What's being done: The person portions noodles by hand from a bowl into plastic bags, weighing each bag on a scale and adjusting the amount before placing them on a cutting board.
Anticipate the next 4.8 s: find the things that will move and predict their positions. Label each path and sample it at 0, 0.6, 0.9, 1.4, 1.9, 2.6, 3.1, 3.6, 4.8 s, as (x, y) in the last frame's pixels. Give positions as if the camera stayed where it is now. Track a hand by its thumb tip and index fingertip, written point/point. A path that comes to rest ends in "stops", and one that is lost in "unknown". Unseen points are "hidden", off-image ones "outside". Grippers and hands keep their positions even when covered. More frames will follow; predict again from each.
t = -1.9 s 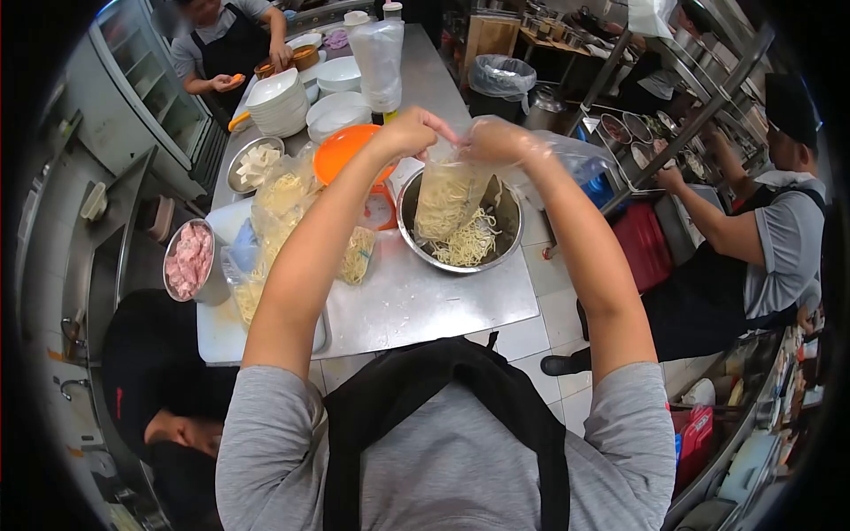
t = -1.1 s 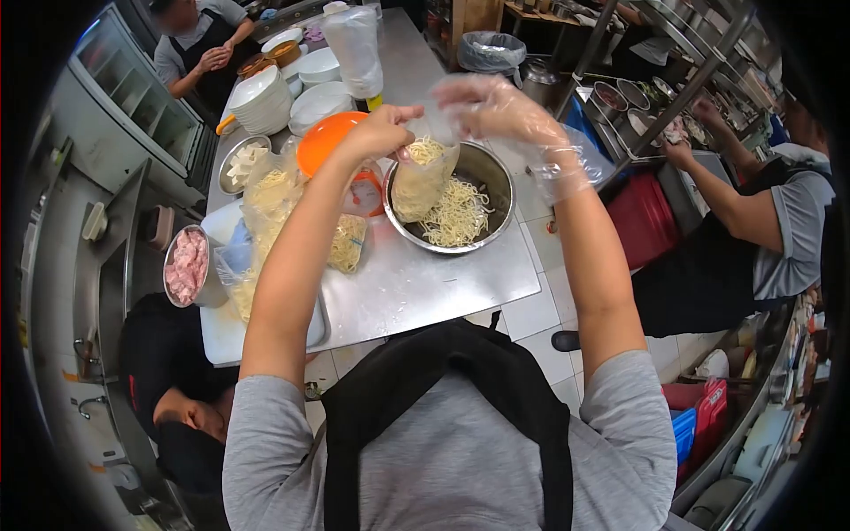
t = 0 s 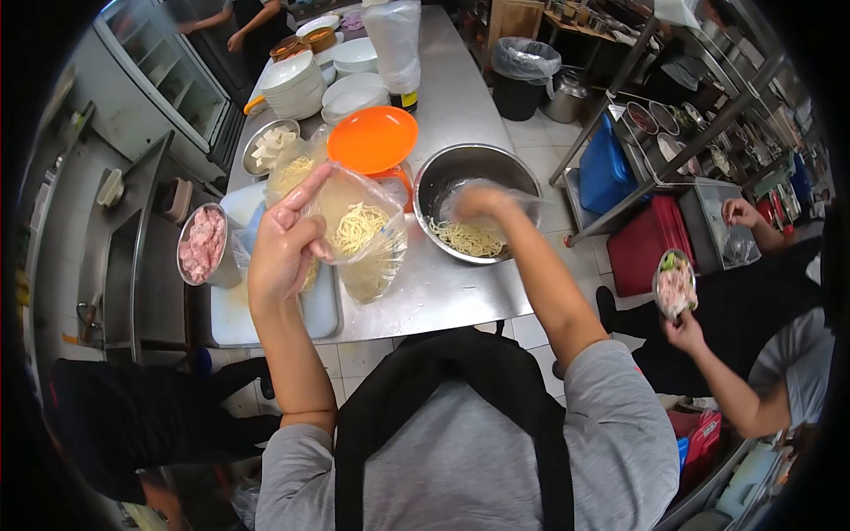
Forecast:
clear plastic bag of noodles: (364, 239) (369, 198) (435, 167) (454, 196) (449, 193) (450, 187) (443, 184) (451, 187) (378, 128)
loose yellow noodles: (467, 235) (468, 228) (498, 176) (461, 170) (464, 160) (476, 100) (492, 212) (466, 240) (466, 240)
left hand: (324, 223)/(330, 171) (333, 158)/(337, 111) (423, 124)/(424, 89) (459, 145)/(464, 117) (454, 143)/(457, 119) (446, 143)/(449, 116) (436, 135)/(432, 110) (439, 142)/(444, 114) (390, 98)/(399, 77)
right hand: (455, 213)/(464, 202) (477, 220)/(475, 214) (501, 161)/(492, 161) (457, 152)/(457, 144) (485, 179)/(480, 161) (494, 93)/(482, 79) (492, 214)/(492, 199) (506, 157)/(495, 151) (486, 215)/(485, 209)

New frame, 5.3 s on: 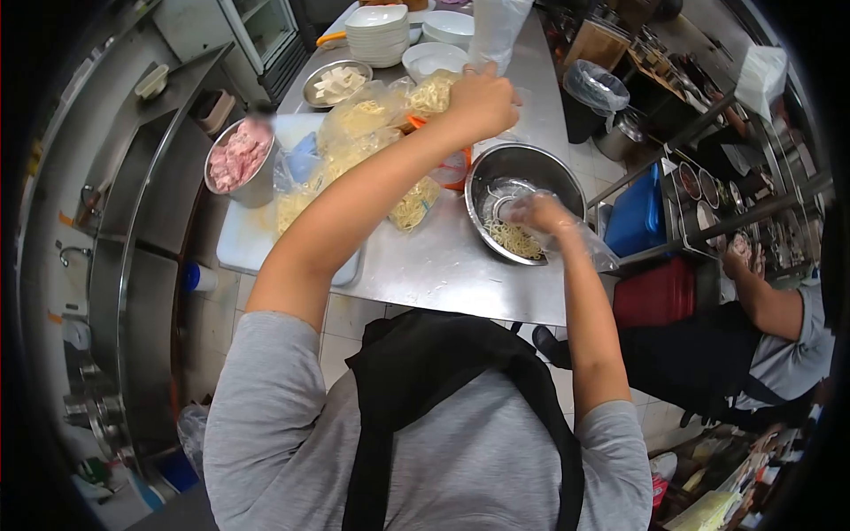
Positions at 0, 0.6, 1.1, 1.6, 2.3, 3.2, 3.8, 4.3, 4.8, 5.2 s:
clear plastic bag of noodles: (436, 96) (436, 100) (430, 47) (222, 253) (264, 218) (258, 216) (250, 226) stops
loose yellow noodles: (513, 239) (513, 239) (513, 239) (513, 239) (513, 239) (500, 230) (544, 193) (555, 180) (497, 226) (497, 226)
left hand: (504, 110)/(510, 100) (513, 111)/(525, 109) (403, 3)/outside (174, 235)/(176, 186) (255, 226)/(249, 195) (245, 230)/(244, 211) (296, 203)/(299, 184) (290, 209)/(275, 166) (293, 210)/(275, 169) (304, 214)/(273, 171)
right hand: (509, 232)/(512, 213) (529, 219)/(535, 206) (539, 156)/(543, 154) (472, 140)/(477, 138) (514, 121)/(516, 118) (520, 211)/(516, 203) (557, 191)/(551, 178) (576, 166)/(569, 146) (601, 142)/(593, 129) (347, 113)/(337, 111)

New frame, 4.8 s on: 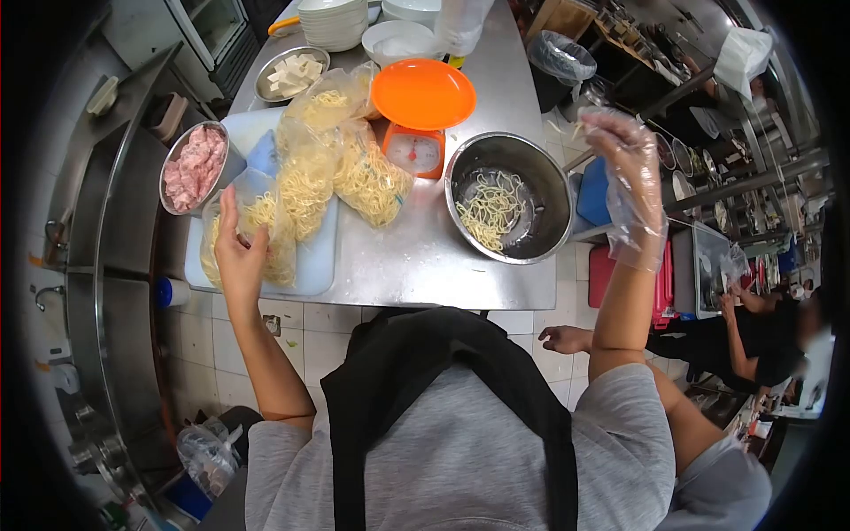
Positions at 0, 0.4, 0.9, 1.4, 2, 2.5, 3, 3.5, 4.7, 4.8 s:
loose yellow noodles: (489, 212) (489, 212) (487, 215) (520, 182) outside (463, 208) (479, 211) (512, 169) (487, 230) (486, 232)
clear plastic bag of noodles: (271, 236) (263, 233) (269, 235) (275, 239) (251, 245) (243, 255) (270, 245) stops
left hand: (259, 228)/(233, 184) (272, 232)/(231, 187) (272, 231)/(234, 191) (272, 233)/(239, 192) (272, 237)/(235, 192) (254, 231)/(212, 195) (245, 247)/(224, 218) (205, 248)/(189, 228) (294, 182)/(281, 142) (304, 180)/(288, 143)
right hand: (595, 134)/(587, 119) (312, 123)/(299, 119) (486, 187)/(485, 175) (534, 173)/(530, 169) outside (242, 197)/(235, 185) (491, 198)/(490, 177) (528, 162)/(522, 158) (480, 185)/(481, 159) (483, 231)/(486, 191)

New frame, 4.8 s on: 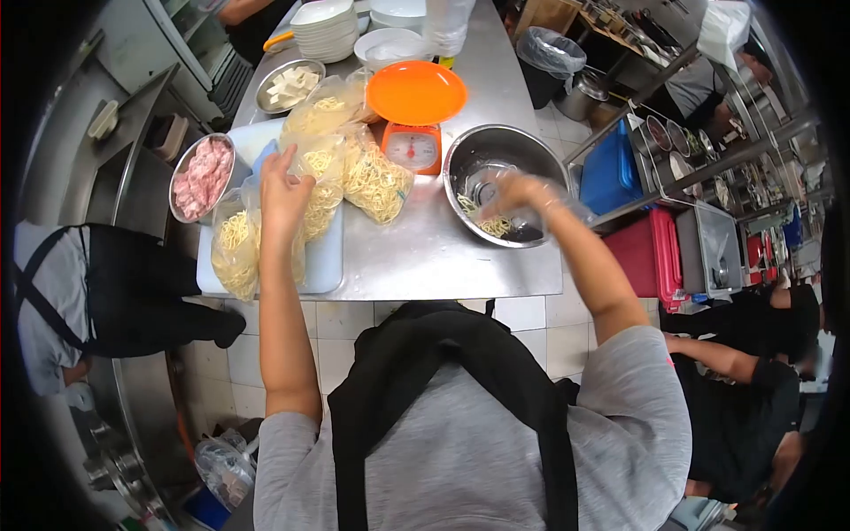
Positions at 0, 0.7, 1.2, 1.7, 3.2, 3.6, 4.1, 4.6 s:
clear plastic bag of noodles: (236, 246) (236, 246) (236, 246) (236, 246) (236, 246) (236, 246) (222, 281) (224, 274)
loose yellow noodles: (487, 219) (522, 166) (323, 35) (462, 190) (507, 134) (417, 76) (367, 169) (416, 170)
left hand: (309, 179)/(291, 146) (325, 98)/(324, 82) (307, 113)/(302, 78) (300, 109)/(296, 82) (332, 158)/(332, 140) (345, 158)/(343, 153) (219, 267)/(204, 270) (211, 256)/(202, 246)
right hand: (484, 218)/(484, 181) (531, 155)/(527, 149) (343, 24)/(335, 26) (394, 45)/(397, 42) (516, 134)/(514, 127) (433, 76)/(428, 66) (405, 142)/(401, 133) (447, 141)/(445, 132)

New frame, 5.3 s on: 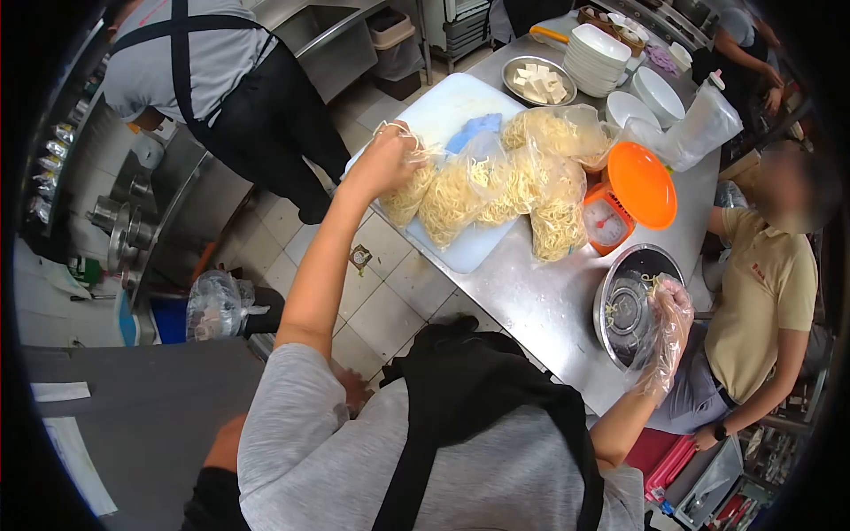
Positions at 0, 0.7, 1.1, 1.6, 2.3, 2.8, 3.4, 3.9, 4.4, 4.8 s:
clear plastic bag of noodles: (405, 183) (405, 185) (407, 183) (410, 182) (411, 182) (407, 174) (401, 174) (393, 169) stops
loose yellow noodles: (653, 285) (658, 304) (659, 305) (641, 233) (658, 307) (668, 326) (670, 317) (710, 181) (609, 107) (642, 293)
left hand: (417, 161)/(418, 149) (408, 163)/(381, 159) (394, 172)/(387, 165) (407, 162)/(413, 140) (406, 144)/(425, 135) (408, 240)/(416, 232) (411, 151)/(412, 140) (603, 138)/(604, 131) (583, 113)/(599, 105) (600, 105)/(601, 99)
right hand: (662, 289)/(662, 283) (666, 308)/(668, 300) (665, 309)/(668, 302) (650, 238)/(650, 225) (671, 312)/(672, 306) (677, 332)/(681, 324) (682, 324)/(683, 318) (717, 187)/(713, 178) (600, 110)/(603, 102) (681, 152)/(683, 159)

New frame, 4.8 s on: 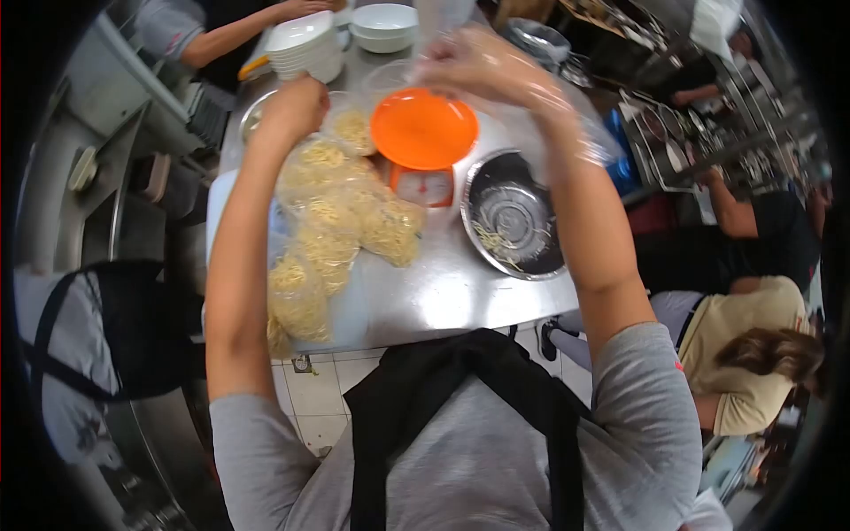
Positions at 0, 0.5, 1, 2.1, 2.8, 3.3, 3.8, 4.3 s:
loose yellow noodles: (494, 243) (500, 255) (497, 252) (539, 199) (395, 63) hidden hidden hidden
left hand: (322, 111)/(319, 103) (468, 228)/(462, 231) (484, 234)/(480, 229) (479, 235)/(477, 229) (377, 86)/(375, 67) (458, 130)/(465, 112) (537, 226)/(541, 205) (547, 192)/(528, 169)
right hand: (417, 86)/(427, 86) (489, 242)/(490, 238) (500, 205)/(501, 204) (533, 177)/(533, 188) (396, 64)/(399, 67) (541, 68)/(528, 63) (523, 194)/(538, 175) (591, 277)/(588, 242)

